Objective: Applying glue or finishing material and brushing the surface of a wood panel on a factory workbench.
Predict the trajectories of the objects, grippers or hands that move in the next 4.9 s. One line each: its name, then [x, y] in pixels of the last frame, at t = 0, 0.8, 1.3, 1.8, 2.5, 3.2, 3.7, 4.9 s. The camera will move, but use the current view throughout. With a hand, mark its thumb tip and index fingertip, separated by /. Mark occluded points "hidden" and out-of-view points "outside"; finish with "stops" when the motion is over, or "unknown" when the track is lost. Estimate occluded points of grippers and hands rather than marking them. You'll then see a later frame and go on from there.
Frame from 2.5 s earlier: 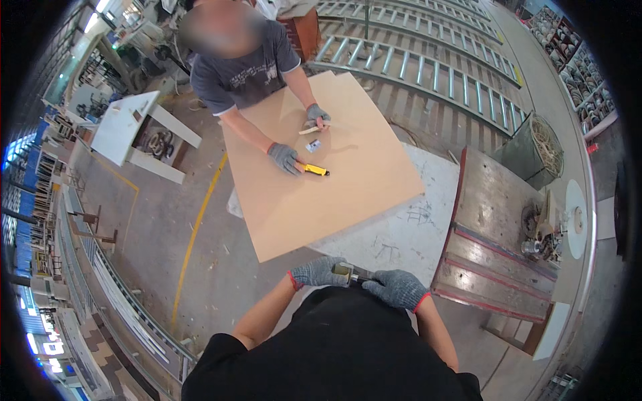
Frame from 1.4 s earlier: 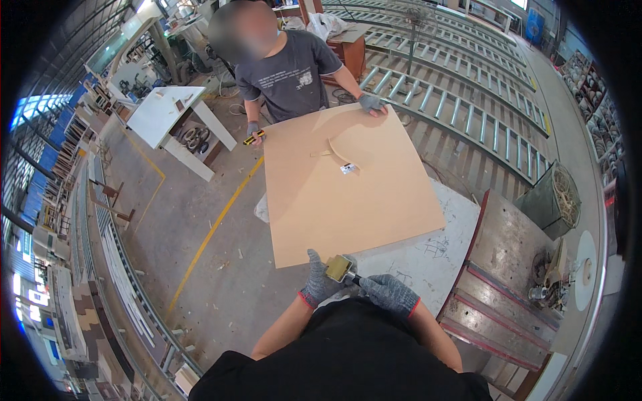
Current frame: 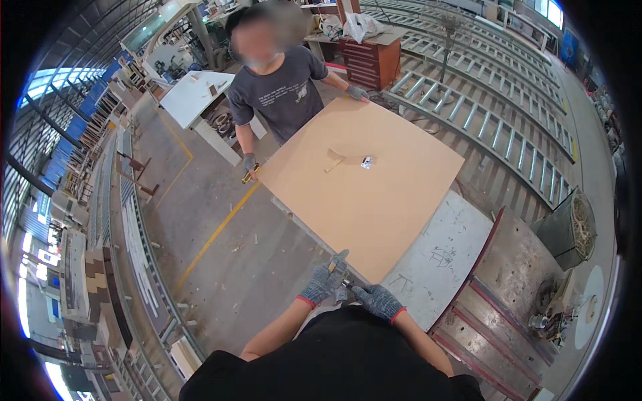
small yellow hand roller with black handle: [339, 269] [351, 301] [338, 325] hidden hidden [290, 377] [324, 379] [300, 380]
left hand: [343, 266]/[344, 254] [350, 288]/[359, 283] [330, 318]/[333, 306] [298, 356]/[306, 344] [308, 371]/[310, 357] [289, 383]/[287, 376] [317, 380]/[311, 369] [285, 384]/[283, 379]
right hand: [356, 291]/[359, 294] [371, 313]/[370, 321] [347, 333]/[347, 330] [326, 354]/[323, 342] [305, 350]/[301, 343] [288, 380]/[302, 373] [325, 378]/[326, 369] [306, 378]/[311, 370]

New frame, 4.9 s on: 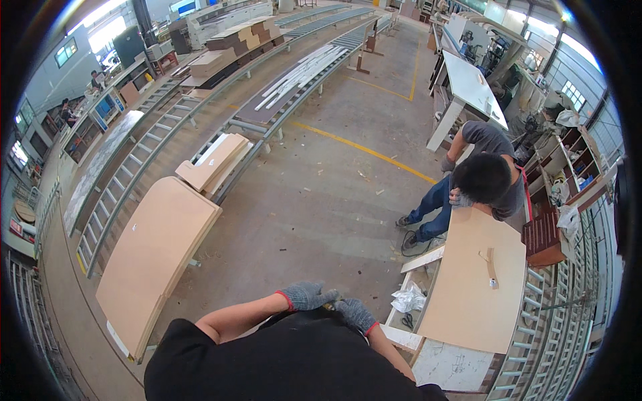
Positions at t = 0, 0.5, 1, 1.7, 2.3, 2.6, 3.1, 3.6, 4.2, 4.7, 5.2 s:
small yellow hand roller with black handle: [330, 303] [342, 303] [368, 310] [381, 324] [373, 316] [370, 314] [371, 312] [374, 317] [371, 318] [369, 318] [363, 325]
left hand: [335, 295]/[321, 285] [348, 302]/[345, 293] [370, 307]/[373, 305] [377, 315]/[378, 319] [377, 319]/[378, 323] [376, 323]/[375, 323] [375, 319]/[374, 317] [375, 321]/[375, 316] [373, 327]/[369, 314] [369, 327]/[365, 314] [361, 325]/[363, 322]
right hand: [333, 308]/[336, 307] [344, 305]/[346, 310] [367, 313]/[367, 321] [386, 331]/[382, 334] [371, 321]/[370, 328] [368, 325]/[365, 325] [372, 327]/[366, 319] [376, 323]/[370, 330] [371, 326]/[366, 328] [368, 325]/[361, 330] [371, 328]/[365, 339]

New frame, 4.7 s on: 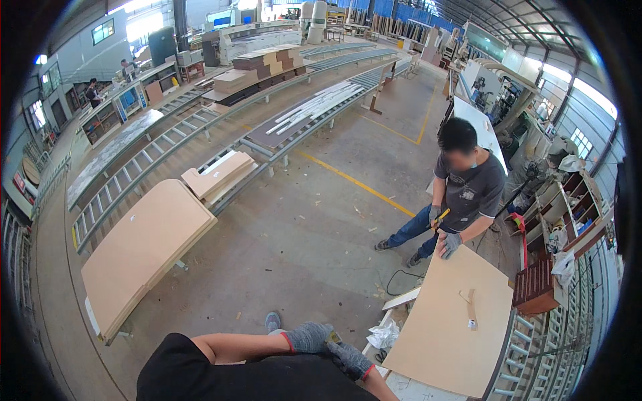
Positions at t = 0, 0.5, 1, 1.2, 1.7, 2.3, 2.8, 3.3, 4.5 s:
small yellow hand roller with black handle: [332, 339] [323, 342] [333, 343] [338, 348] [345, 355] [343, 351] [328, 347] [341, 339] hidden
left hand: [330, 347]/[329, 335] [320, 341]/[324, 341] [335, 344]/[337, 343] [338, 349]/[342, 346] [349, 354]/[349, 355] [345, 358]/[345, 356] [350, 343]/[339, 346] [346, 344]/[338, 342] [367, 373]/[362, 377]
right hand: [329, 345]/[323, 350] [329, 344]/[323, 356] [333, 349]/[329, 358] [337, 353]/[333, 359] [349, 356]/[342, 368] [339, 359]/[338, 361] [335, 348]/[332, 345] [334, 347]/[336, 349] [362, 375]/[358, 379]

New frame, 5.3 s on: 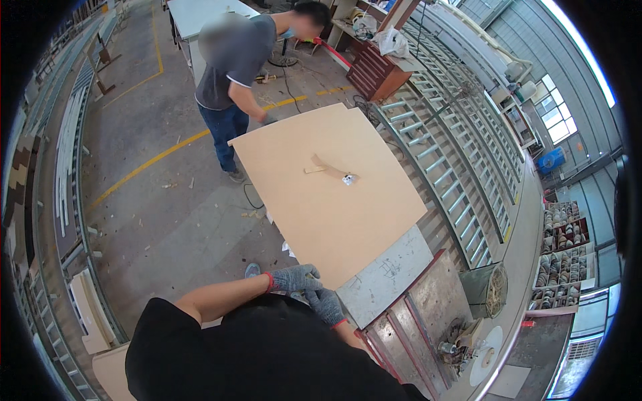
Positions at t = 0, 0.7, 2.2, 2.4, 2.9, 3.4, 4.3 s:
small yellow hand roller with black handle: hidden hidden [299, 272] [300, 277] [303, 276] [328, 284] [350, 331]
left hand: [319, 286]/[316, 279] [318, 275]/[305, 278] [300, 255]/[302, 271] [302, 268]/[304, 272] [298, 274]/[302, 273] [316, 272]/[317, 271] [328, 281]/[321, 283]
right hand: [306, 290]/[309, 293] [299, 282]/[296, 288] [295, 276]/[301, 274] [297, 275]/[301, 274] [305, 279]/[310, 278] [330, 291]/[325, 291] [347, 335]/[341, 338]

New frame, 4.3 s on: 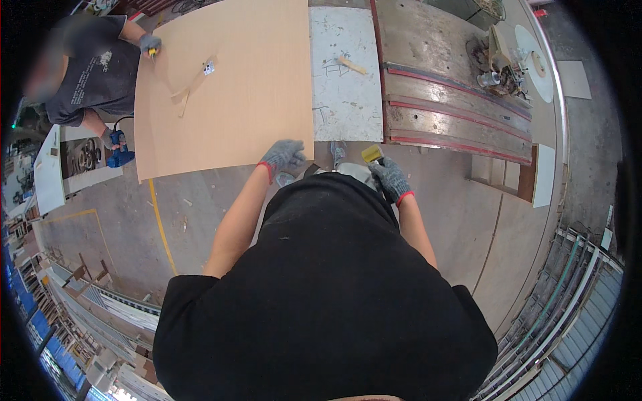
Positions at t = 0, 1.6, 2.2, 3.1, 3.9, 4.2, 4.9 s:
small yellow hand roller with black handle: [373, 155] hidden hidden outside [302, 117] [324, 105] [295, 70]
left hand: [303, 142]/[304, 148] [282, 209]/[281, 208] [276, 192]/[275, 196] [266, 205]/[266, 206] [212, 203]/[220, 203] [198, 172]/[189, 177] [207, 113]/[194, 109]
right hand: [372, 163]/[374, 168] [487, 134]/[451, 156] outside outside [280, 144]/[283, 147] [315, 121]/[317, 129] [303, 78]/[305, 71]

